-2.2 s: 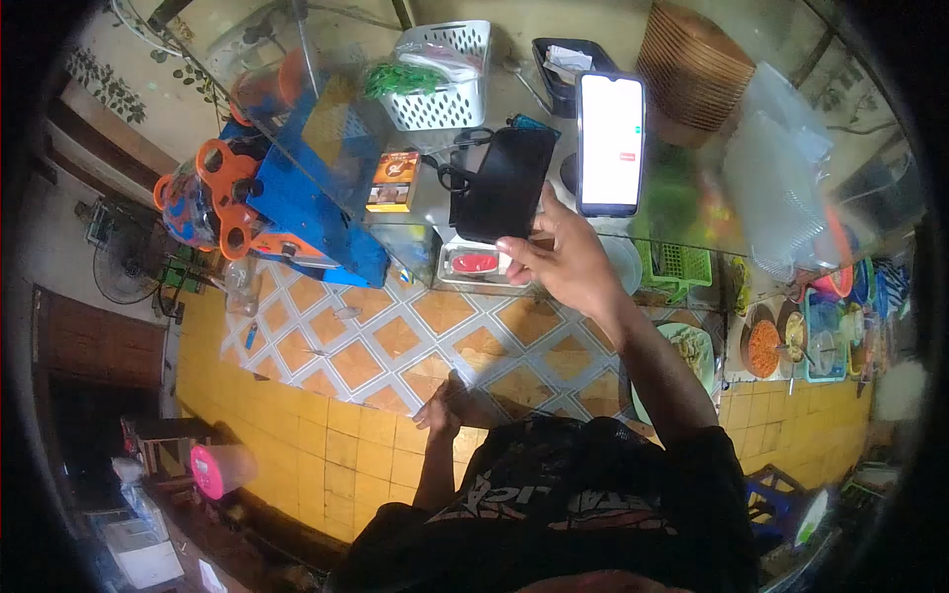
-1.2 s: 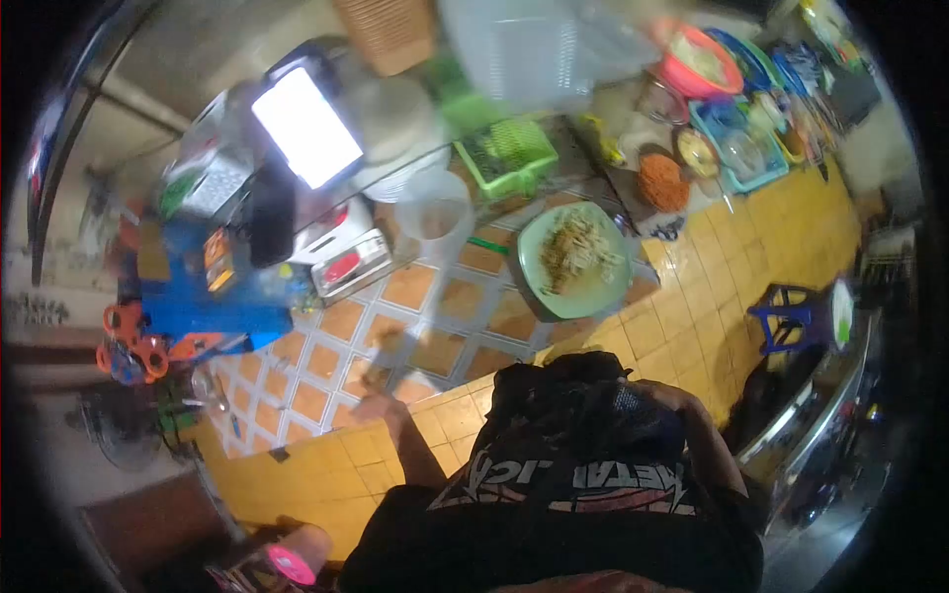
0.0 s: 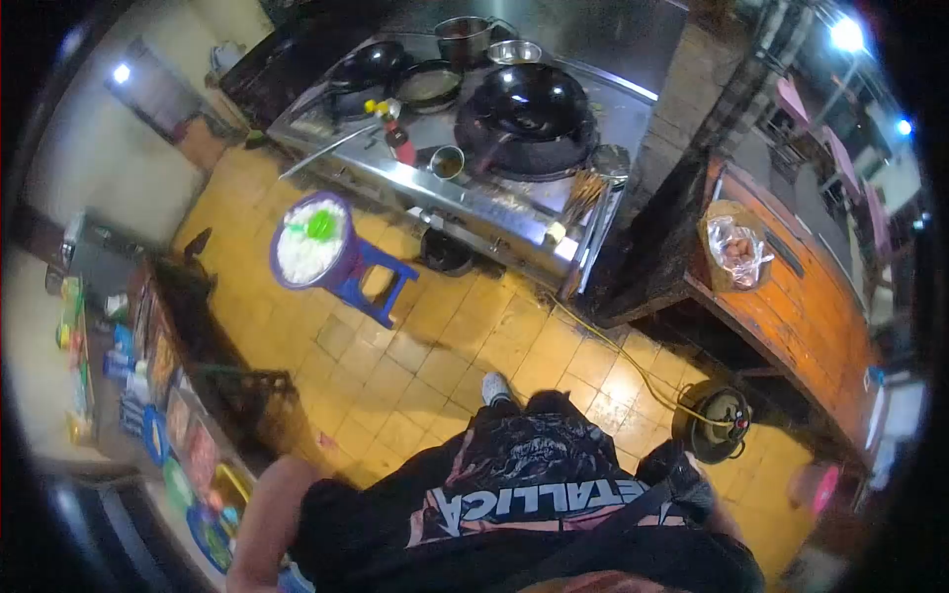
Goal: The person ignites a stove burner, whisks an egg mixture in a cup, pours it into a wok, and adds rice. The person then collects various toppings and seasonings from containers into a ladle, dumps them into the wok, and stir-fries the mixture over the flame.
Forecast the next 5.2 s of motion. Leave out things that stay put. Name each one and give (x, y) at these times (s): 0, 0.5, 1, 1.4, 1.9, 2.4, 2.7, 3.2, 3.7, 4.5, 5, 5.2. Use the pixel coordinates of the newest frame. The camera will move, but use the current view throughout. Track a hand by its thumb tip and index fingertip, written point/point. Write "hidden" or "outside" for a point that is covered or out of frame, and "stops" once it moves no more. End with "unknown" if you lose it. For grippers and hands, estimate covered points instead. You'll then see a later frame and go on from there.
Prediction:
long gas lighter: (718, 187) (718, 187) (713, 172) (706, 183) (651, 280) (641, 220) (606, 157) (612, 122) (547, 114) (522, 129) (638, 113) (709, 153)
large black wok with handle: (529, 107) (529, 107) (529, 107) (529, 107) (529, 107) (529, 107) (529, 107) (531, 111) (473, 70) (459, 73) (486, 81) (507, 93)
left hand: outside (443, 165)/(446, 182) (474, 109)/(487, 113) (474, 246)/(479, 255) (475, 240)/(485, 248) (456, 239)/(463, 252) (474, 162)/(485, 175) (498, 172)/(496, 174) (462, 143)/(460, 145) (460, 144)/(456, 147) (472, 147)/(469, 149) (484, 156)/(479, 157)
right hand: (657, 512)/(644, 507) (567, 444)/(558, 442) (704, 181)/(717, 180) (696, 192)/(707, 198) (644, 284)/(639, 289) (633, 226)/(628, 232) (601, 169)/(606, 168) (615, 131)/(619, 133) (551, 114)/(553, 118) (524, 129)/(525, 132) (643, 114)/(643, 124) (704, 154)/(709, 161)

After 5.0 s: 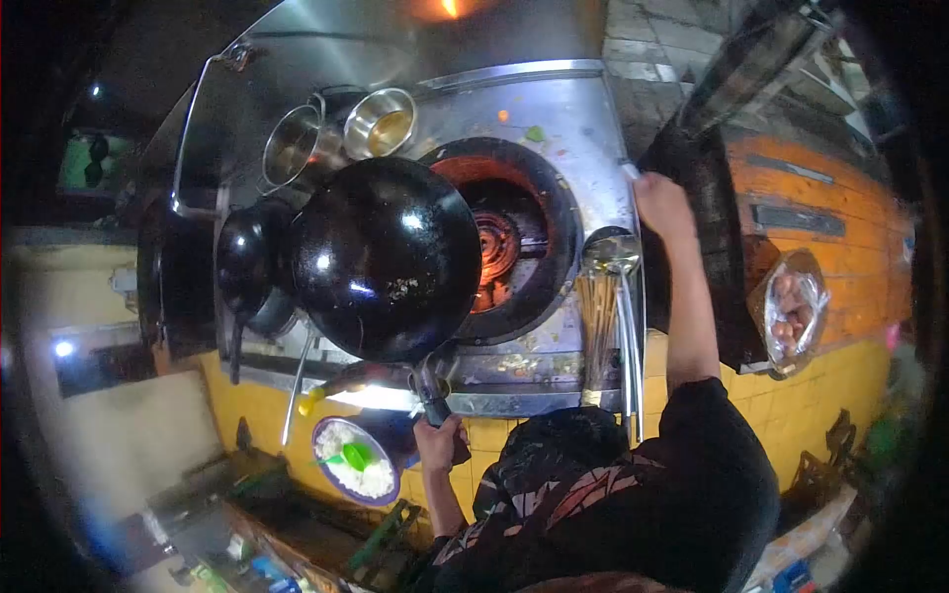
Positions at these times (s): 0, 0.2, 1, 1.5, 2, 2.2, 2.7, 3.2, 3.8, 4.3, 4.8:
long gas lighter: (629, 170) (744, 187) (751, 215) stops
large black wok with handle: (385, 259) (423, 247) (462, 232) (462, 225) stops
long steel ladle with dark grip: (623, 314) (623, 314) (623, 314) (623, 314) (623, 314) (623, 314) (622, 323) (623, 276) (514, 286) (445, 254) (447, 172)
long steel wok spatula: (636, 323) (636, 323) (637, 333) (648, 297) (642, 318) (636, 319) (624, 311) stops
left hand: (457, 414)/(456, 420) (474, 405)/(470, 412) (488, 382)/(486, 390) (492, 376)/(490, 378) (463, 432)/(462, 408) (467, 440)/(469, 420) (480, 415)/(481, 411) (563, 444)/(563, 417) (552, 448)/(565, 426) (438, 466)/(453, 451) (462, 459)/(467, 453)
right hand: (641, 180)/(642, 187) (743, 203)/(748, 202) (636, 406)/(644, 407) (653, 380)/(662, 368) (648, 390)/(657, 383) (633, 407)/(643, 405) (629, 425)/(634, 422) (627, 403)/(629, 402) (554, 399)/(562, 383) (496, 360)/(500, 366) (493, 312)/(490, 281)

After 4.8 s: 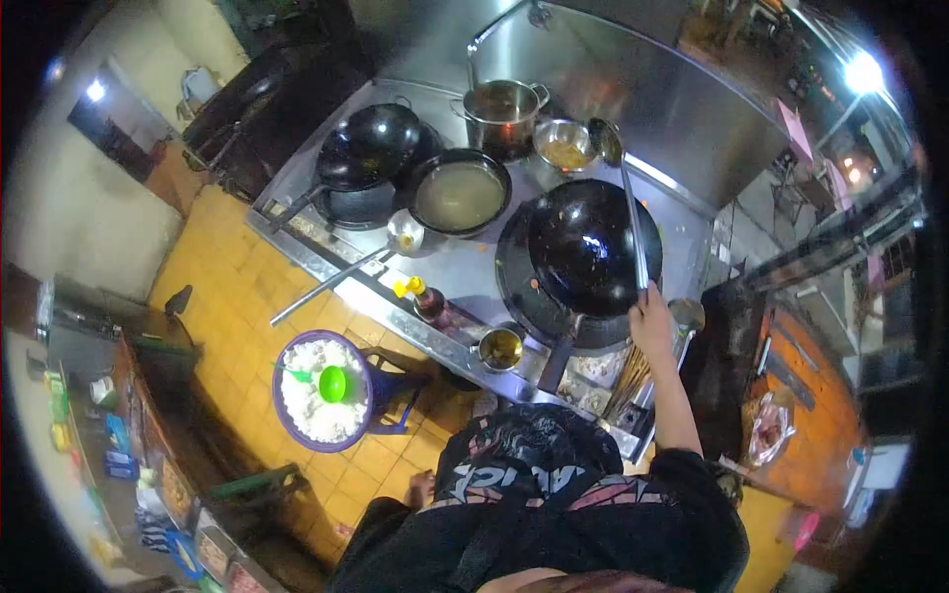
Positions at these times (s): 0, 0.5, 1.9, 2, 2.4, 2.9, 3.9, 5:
long steel ladle with dark grip: (630, 208) (600, 311) hidden hidden hidden hidden hidden (588, 332)
small metal spoon: hidden hidden hidden hidden outside outside outside (565, 275)
left hand: (433, 449)/(439, 446) (441, 422)/(444, 417) outside outside outside outside outside/(580, 590) (438, 544)/(440, 540)
right hand: (639, 303)/(651, 281) (621, 403)/(620, 397) (466, 371)/(459, 363) (457, 378)/(450, 370) outside outside outside (563, 299)/(565, 297)

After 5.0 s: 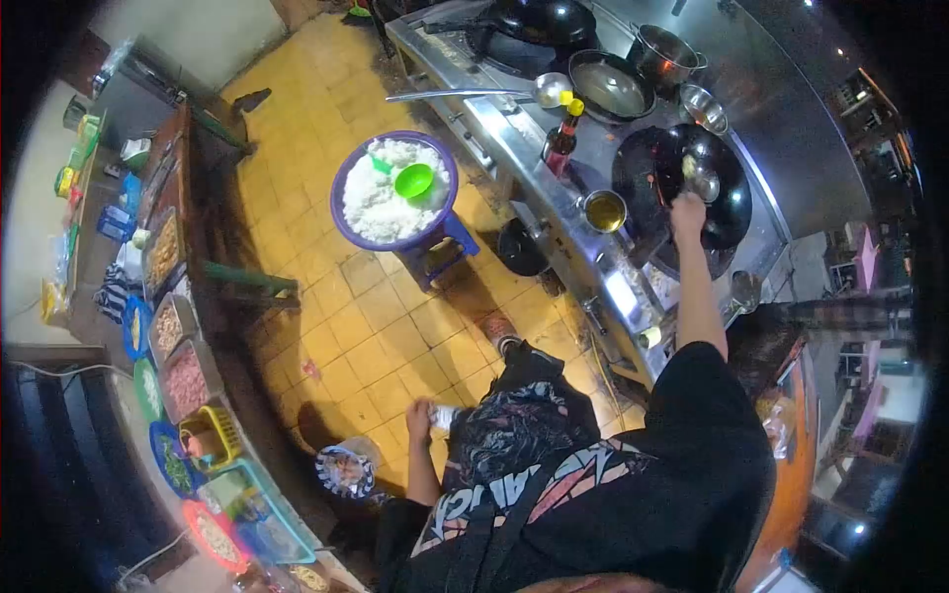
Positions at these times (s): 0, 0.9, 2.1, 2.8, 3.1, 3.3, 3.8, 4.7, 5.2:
long steel ladle with dark grip: (704, 208) (704, 208) (704, 208) (704, 208) (704, 208) (704, 208) (704, 208) (714, 254) (701, 236)
small metal spoon: (690, 175) (365, 384) (323, 573) hidden hidden hidden hidden hidden hidden
handful of pink sausage slices: hidden hidden (217, 358) (199, 344) (342, 292) (578, 270) (690, 206) stops
left hand: (425, 401)/(427, 399) (366, 386)/(380, 372) (335, 587)/(324, 570) (366, 499)/(371, 497) (386, 487)/(392, 487) (373, 458)/(378, 460) (452, 259)/(453, 256) (588, 217)/(587, 200) (586, 220)/(586, 221)
right hand: (677, 196)/(677, 198) (387, 373)/(389, 376) (195, 388)/(185, 380) (168, 379)/(175, 384) (251, 323)/(252, 336) (550, 278)/(543, 282) (738, 217)/(728, 210) (690, 321)/(701, 319) (774, 435)/(777, 435)

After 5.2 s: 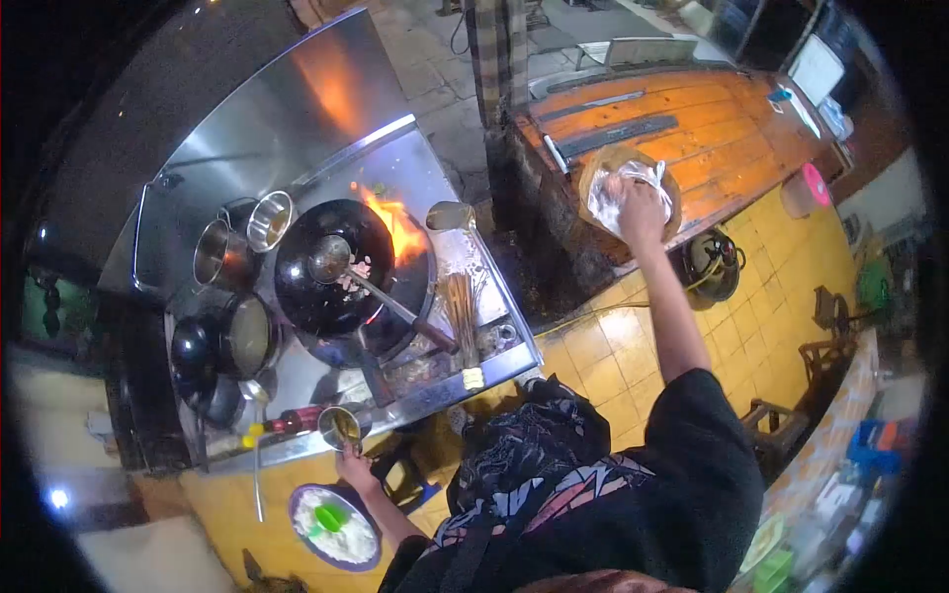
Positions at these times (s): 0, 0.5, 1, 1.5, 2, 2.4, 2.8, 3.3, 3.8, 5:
steel mug: (340, 427) (383, 465) (397, 477) (427, 464) (429, 462) (409, 487) (406, 497) (403, 496) (457, 549) (418, 588)
brown egg: (629, 190) (653, 185) (496, 337) (498, 339) (439, 445) (409, 487) (402, 495) (406, 489) (449, 549) hidden
thin metal whisking fork: hidden hidden (479, 337) (453, 398) (426, 457) hidden hidden hidden hidden (424, 579)
left hand: (348, 443)/(350, 441) (397, 476)/(395, 472) (406, 490)/(409, 489) (429, 479)/(423, 472) (435, 476)/(429, 470) (424, 498)/(418, 491) (419, 504)/(416, 497) (423, 499)/(417, 494) (470, 545)/(468, 544) outside
right hand: (623, 205)/(625, 197) (643, 185)/(646, 181) (493, 329)/(489, 327) (494, 350)/(488, 340) (439, 454)/(436, 441) (412, 493)/(405, 482) (403, 500)/(398, 490) (416, 495)/(402, 488) (455, 555)/(442, 547) (425, 576)/(424, 576)

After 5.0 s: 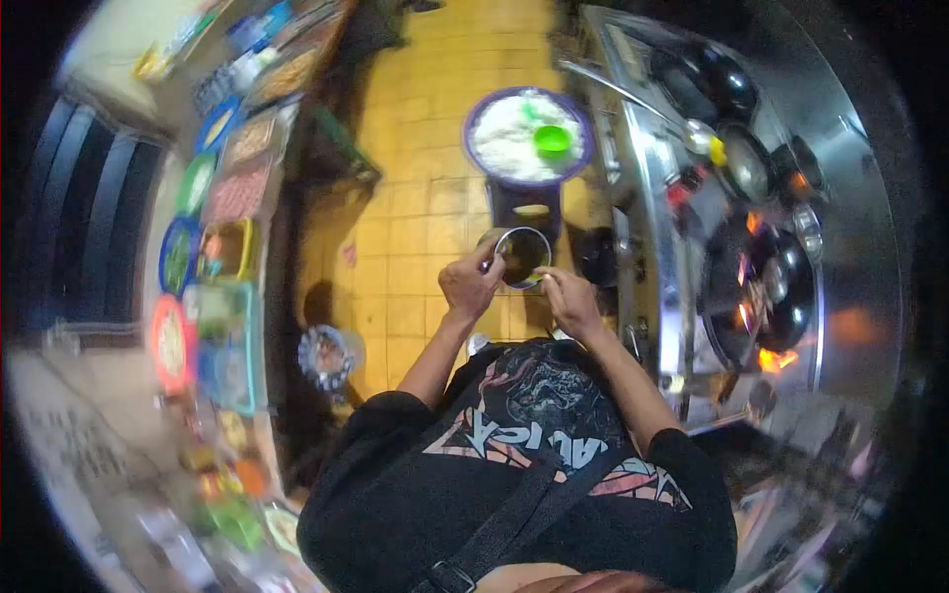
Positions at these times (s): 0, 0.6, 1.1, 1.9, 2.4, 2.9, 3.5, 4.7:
long steel ladle with dark grip: (753, 326) (753, 326) (753, 326) (753, 326) (753, 326) (753, 326) (753, 326) (780, 335)
steel mug: (522, 256) (690, 271) (711, 269) (730, 272) (760, 274) (764, 270) (766, 287) (749, 261)
thin metal whisking fork: (537, 273) (697, 284) (707, 284) (729, 289) (761, 288) (766, 282) (769, 301) hidden
left hand: (500, 256)/(496, 240) (676, 253)/(684, 243) (702, 248)/(713, 241) (724, 251)/(735, 245) (755, 252)/(764, 248) (760, 250)/(770, 246) (764, 269)/(773, 266) (748, 239)/(753, 234)
right hand: (546, 279)/(538, 273) (699, 297)/(690, 291) (715, 298)/(712, 294) (726, 299)/(721, 294) (762, 302)/(760, 295) (770, 298)/(767, 291) (770, 313)/(766, 307) (750, 373)/(764, 370)

